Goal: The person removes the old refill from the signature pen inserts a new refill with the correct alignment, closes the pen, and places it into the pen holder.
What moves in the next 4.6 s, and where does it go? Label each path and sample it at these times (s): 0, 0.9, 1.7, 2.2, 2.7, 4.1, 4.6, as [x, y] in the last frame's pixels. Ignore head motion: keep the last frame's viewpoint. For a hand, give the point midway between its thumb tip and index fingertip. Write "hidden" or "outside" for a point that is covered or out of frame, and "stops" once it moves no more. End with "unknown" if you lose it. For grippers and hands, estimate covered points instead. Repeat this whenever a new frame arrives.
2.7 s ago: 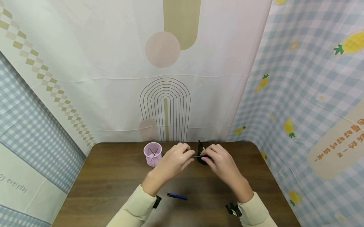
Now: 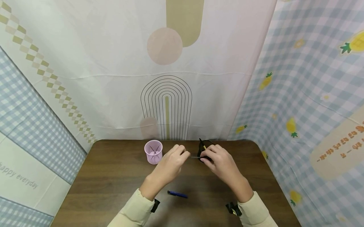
thin pen refill: [195, 157] [193, 157] [187, 156] [185, 158] [184, 162] [182, 174] [182, 176]
left hand: [185, 156] [181, 156] [177, 155] [178, 157] [178, 162] [179, 172] [180, 175]

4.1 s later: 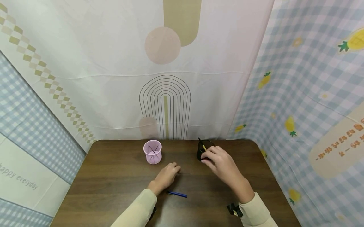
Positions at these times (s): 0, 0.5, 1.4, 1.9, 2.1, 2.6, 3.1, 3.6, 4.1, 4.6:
left hand: [179, 172] [179, 174] [177, 175] [177, 175] [178, 175] [178, 174] [176, 171] [175, 165] [174, 161] [172, 155]

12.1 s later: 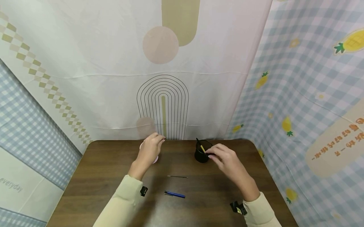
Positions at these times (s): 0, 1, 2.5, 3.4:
thin pen refill: [163, 139] [178, 147] [191, 154] [193, 156]
black pen grip section: [207, 154] [203, 154] [198, 155] [198, 156]
left hand: [166, 139] [179, 148] [190, 154] [194, 156]
right hand: [208, 156] [205, 156] [200, 156] [201, 157]

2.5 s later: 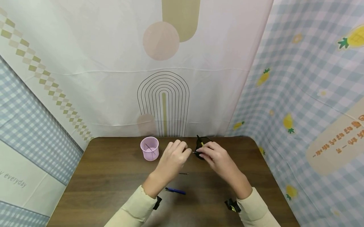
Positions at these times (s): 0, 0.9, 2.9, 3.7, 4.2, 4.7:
left hand: [190, 151] [194, 153] [178, 151] [182, 151] [185, 152] [187, 153]

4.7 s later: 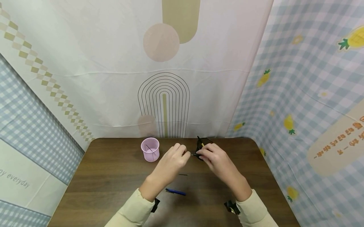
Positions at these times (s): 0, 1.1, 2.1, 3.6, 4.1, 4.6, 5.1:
left hand: [188, 154] [191, 152] [180, 162] [176, 187] [176, 189] stops

